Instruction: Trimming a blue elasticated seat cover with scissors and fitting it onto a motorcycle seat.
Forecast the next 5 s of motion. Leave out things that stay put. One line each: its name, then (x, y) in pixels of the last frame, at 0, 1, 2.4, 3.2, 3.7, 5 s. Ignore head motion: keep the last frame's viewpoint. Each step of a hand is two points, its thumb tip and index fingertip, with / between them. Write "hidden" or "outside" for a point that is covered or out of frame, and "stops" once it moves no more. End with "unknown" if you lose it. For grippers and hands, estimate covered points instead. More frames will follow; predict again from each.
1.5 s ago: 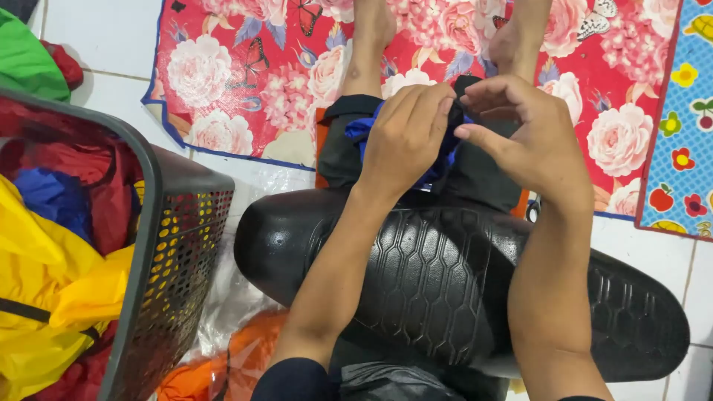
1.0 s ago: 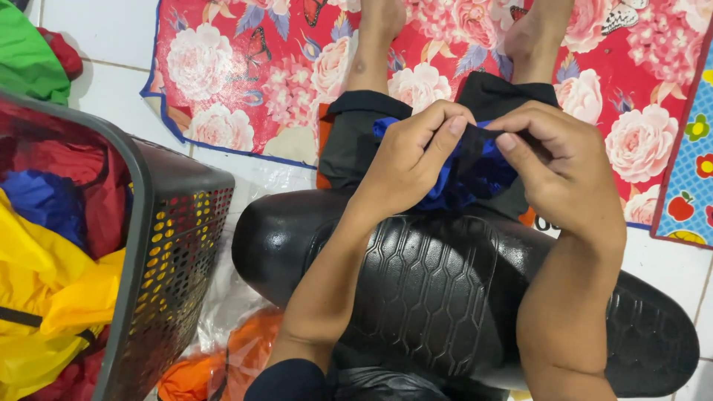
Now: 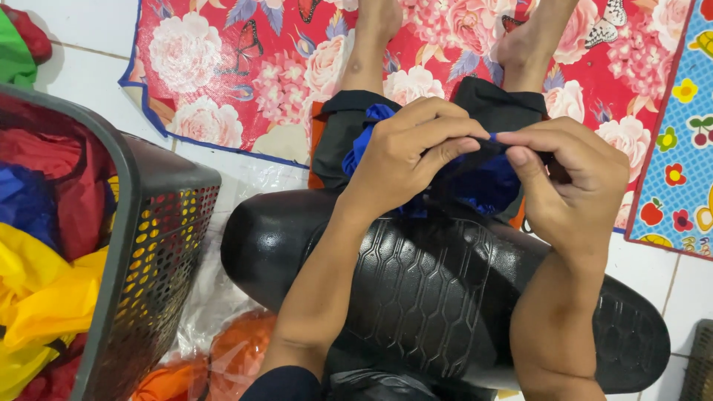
blue elasticated seat cover: (462, 173) (448, 176) (445, 189) (440, 190) (444, 175) (457, 144)
left hand: (474, 143)/(484, 132) (448, 149)/(462, 128) (444, 157)/(444, 166) (450, 152)/(417, 177) (446, 147)/(472, 142) (428, 104)/(434, 98)
right hand: (509, 141)/(505, 137) (497, 152)/(491, 151) (528, 158)/(528, 134) (508, 155)/(496, 160) (494, 146)/(512, 159) (540, 136)/(565, 146)

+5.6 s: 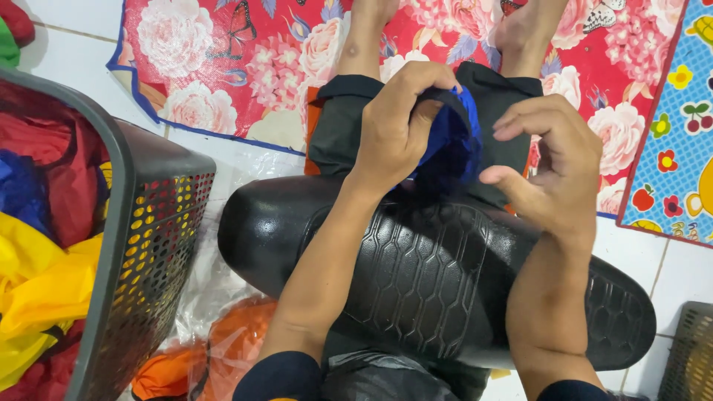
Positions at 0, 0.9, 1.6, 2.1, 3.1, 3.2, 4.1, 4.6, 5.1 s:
blue elasticated seat cover: (448, 139) (390, 112) (392, 105) (399, 109) (403, 105) (405, 104) (401, 104) (399, 103) (395, 104)
black-handled scissors: (528, 195) (528, 195) (528, 195) (529, 198) (594, 103) (563, 121) (511, 140) stops
left hand: (436, 93)/(449, 83) (451, 119)/(479, 107) (480, 118)/(478, 109) (482, 121)/(475, 118) (472, 108)/(477, 97) (472, 109)/(476, 96) (469, 118)/(484, 107) (460, 121)/(482, 110) (462, 120)/(479, 113)
right hand: (480, 177)/(504, 135) (468, 124)/(478, 122) (550, 129)/(554, 123) (525, 210)/(540, 212) (573, 135)/(595, 120) (551, 153)/(573, 133) (503, 177)/(533, 157) (508, 172)/(536, 156) (513, 162)/(540, 157)

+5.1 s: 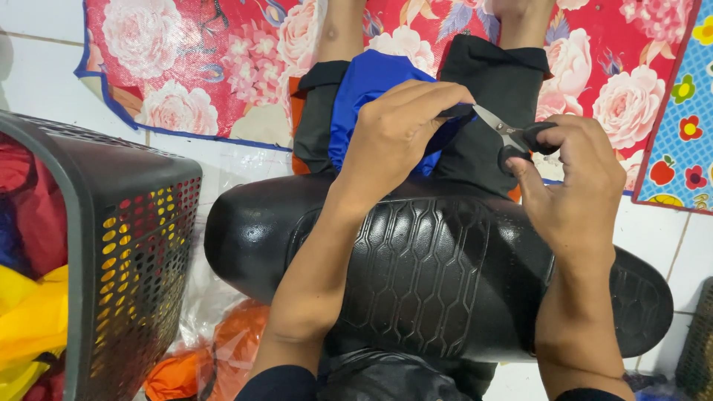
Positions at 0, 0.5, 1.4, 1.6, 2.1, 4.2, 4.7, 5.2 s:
blue elasticated seat cover: (373, 98) (371, 99) (376, 103) (381, 102) (391, 105) (452, 115) (454, 113) (426, 101)
black-handled scissors: (505, 130) (569, 92) (551, 163) stops
left hand: (450, 111)/(467, 104) (450, 112)/(467, 99) (467, 109)/(456, 92) (479, 114)/(463, 105) (495, 142)/(489, 135) (478, 110)/(493, 109) (476, 119)/(490, 103) (487, 135)/(493, 136)
right hand: (513, 151)/(542, 145) (566, 131)/(587, 116) (560, 114)/(569, 114) (518, 116)/(555, 114) (506, 135)/(528, 142) unknown

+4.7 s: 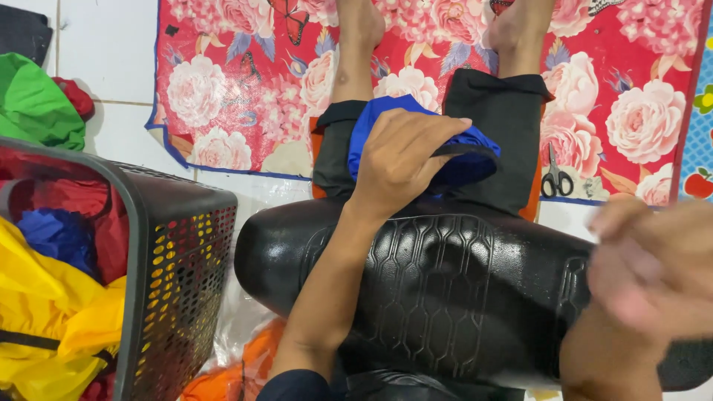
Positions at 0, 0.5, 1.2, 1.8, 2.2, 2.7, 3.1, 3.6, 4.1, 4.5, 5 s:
blue elasticated seat cover: (435, 136) (408, 128) (450, 135) (463, 132) (467, 122) (485, 122) (462, 129) (445, 136) (449, 143) (424, 126) (424, 120)
left hand: (457, 141)/(462, 125) (461, 152)/(466, 153) (449, 143)/(457, 152) (403, 123)/(401, 131) (362, 110)/(364, 117) (347, 101)/(349, 106) (385, 108)/(390, 102) (469, 158)/(475, 146) (421, 128)/(445, 128) (388, 108)/(391, 112) (368, 120)/(397, 102)
right hand: (602, 268)/(631, 313) (458, 179)/(486, 155) (541, 156)/(533, 146) (556, 135)/(555, 149) (585, 134)/(580, 146) (668, 115)/(668, 135) (583, 115)/(591, 131) (472, 164)/(499, 166) (537, 153)/(520, 185) (577, 143)/(565, 158) (602, 125)/(597, 140)

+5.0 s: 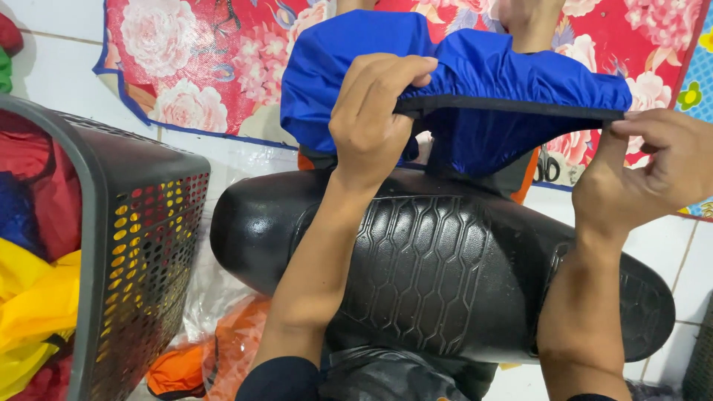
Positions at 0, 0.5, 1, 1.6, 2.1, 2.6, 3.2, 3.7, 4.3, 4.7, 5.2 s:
blue elasticated seat cover: (446, 89) (397, 92) (433, 96) (437, 98) (429, 95) (430, 100) (417, 108) (409, 100) (403, 96) (393, 93) (386, 92)
black-handled scissors: (547, 164) (547, 164) (547, 164) (547, 164) (547, 164) (547, 164) (544, 166) (549, 152) (601, 88) (517, 126) (504, 129)
left hand: (384, 83)/(428, 63) (454, 109)/(465, 85) (463, 146)/(511, 128) (500, 154)/(519, 129) (503, 154)/(519, 132) (500, 123)/(507, 119) (490, 117)/(490, 108) (483, 104)/(474, 98) (476, 102)/(468, 98) (472, 103)/(479, 88) (471, 107)/(482, 96)
right hand: (627, 112)/(622, 127) (486, 151)/(509, 153) (510, 146)/(513, 156) (522, 138)/(529, 142) (503, 148)/(509, 147) (564, 137)/(568, 141) (540, 175)/(562, 177) (546, 161)/(556, 158) (557, 116)/(625, 99) (523, 157)/(559, 137) (505, 161)/(548, 136)

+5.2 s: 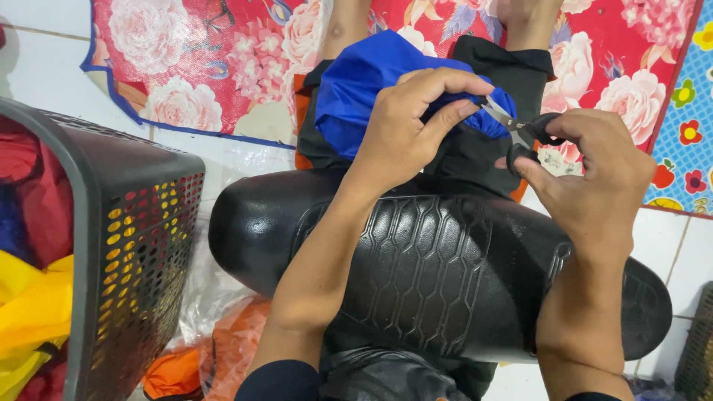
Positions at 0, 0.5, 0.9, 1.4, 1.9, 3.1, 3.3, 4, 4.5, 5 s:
blue elasticated seat cover: (388, 89) (367, 95) (370, 94) (376, 92) (373, 93) stops
black-handled scissors: (513, 126) (506, 117) (515, 118) (503, 127) (501, 125) (497, 123) (495, 124) (500, 129) (496, 128) (494, 130)
left hand: (474, 104)/(485, 92) (466, 106)/(479, 94) (466, 104)/(478, 92) (463, 107)/(456, 81) (460, 110)/(462, 81) (451, 110)/(448, 80) (452, 111)/(449, 82) (454, 120)/(447, 100) stops
right hand: (507, 158)/(550, 132) (501, 155)/(540, 126) (505, 149)/(550, 127) (499, 154)/(541, 138) (510, 148)/(538, 133) (509, 144)/(537, 131) (512, 145)/(537, 132) (513, 146)/(540, 133) (513, 152)/(533, 138) (510, 157)/(533, 141)

